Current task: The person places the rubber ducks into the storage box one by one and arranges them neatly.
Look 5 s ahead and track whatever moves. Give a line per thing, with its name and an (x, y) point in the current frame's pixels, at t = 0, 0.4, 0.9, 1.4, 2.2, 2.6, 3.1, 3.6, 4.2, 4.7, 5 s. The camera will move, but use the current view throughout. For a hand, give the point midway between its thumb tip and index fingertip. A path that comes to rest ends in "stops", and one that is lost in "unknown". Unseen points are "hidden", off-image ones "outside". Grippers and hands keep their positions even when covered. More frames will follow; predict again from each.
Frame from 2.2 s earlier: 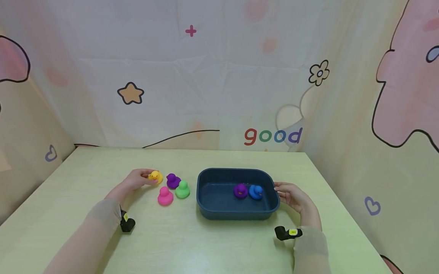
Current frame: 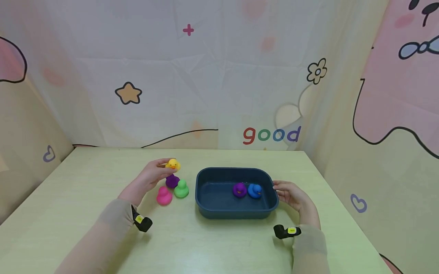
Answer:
yellow rubber duck: (173, 164) (193, 166) (216, 172) (225, 179) (227, 186) (227, 188) stops
left hand: (180, 163) (199, 164) (221, 169) (230, 177) (231, 183) (231, 186) (231, 187) (225, 176) (196, 165) (179, 160) (176, 164)

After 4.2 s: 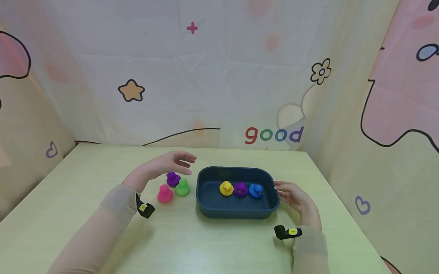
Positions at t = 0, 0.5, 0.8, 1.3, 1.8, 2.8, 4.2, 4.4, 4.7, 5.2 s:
purple rubber duck: (173, 179) (173, 179) (173, 179) (173, 179) (173, 179) (168, 173) (163, 172) stops
left hand: (198, 163) (181, 159) (177, 162) (178, 167) (181, 172) (174, 167) (170, 169) stops

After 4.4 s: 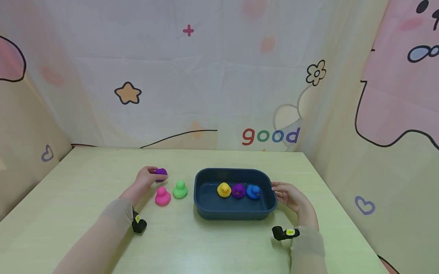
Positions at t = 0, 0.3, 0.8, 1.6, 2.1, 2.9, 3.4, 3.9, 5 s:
purple rubber duck: (160, 174) (160, 174) (160, 174) (160, 175) (160, 174) (160, 170) (161, 168) (164, 166) (203, 163)
left hand: (168, 170) (167, 169) (168, 171) (168, 172) (168, 171) (167, 168) (168, 167) (173, 164) (208, 162)

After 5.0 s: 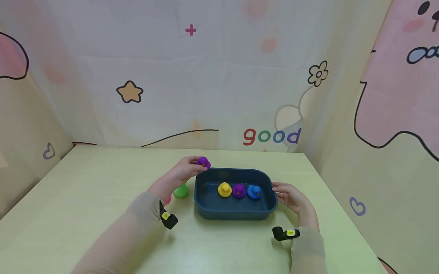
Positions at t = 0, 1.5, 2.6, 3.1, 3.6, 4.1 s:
purple rubber duck: (204, 163) (255, 199) (256, 205) stops
left hand: (209, 162) (258, 197) (257, 204) (250, 201) (236, 193) (205, 178)

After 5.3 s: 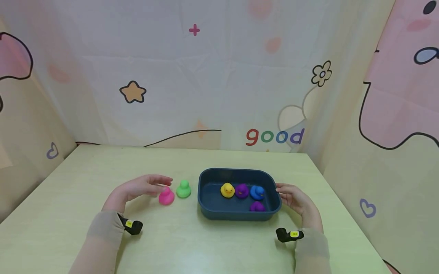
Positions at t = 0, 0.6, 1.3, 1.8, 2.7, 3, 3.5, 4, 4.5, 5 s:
pink rubber duck: (166, 196) (166, 196) (164, 187) stops
left hand: (175, 182) (175, 188) (172, 181) (168, 177) (168, 179) (168, 174) (168, 176) (168, 180) stops

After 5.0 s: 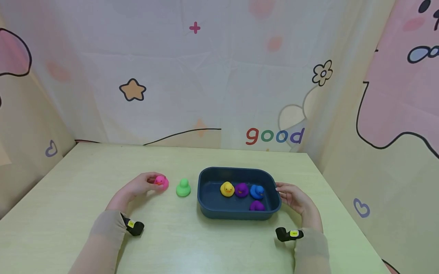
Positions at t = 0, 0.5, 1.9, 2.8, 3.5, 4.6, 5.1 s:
pink rubber duck: (161, 183) (158, 178) (175, 165) (221, 170) (241, 189) (245, 205) (243, 206)
left hand: (171, 179) (168, 175) (185, 162) (227, 167) (246, 185) (247, 203) (245, 203)

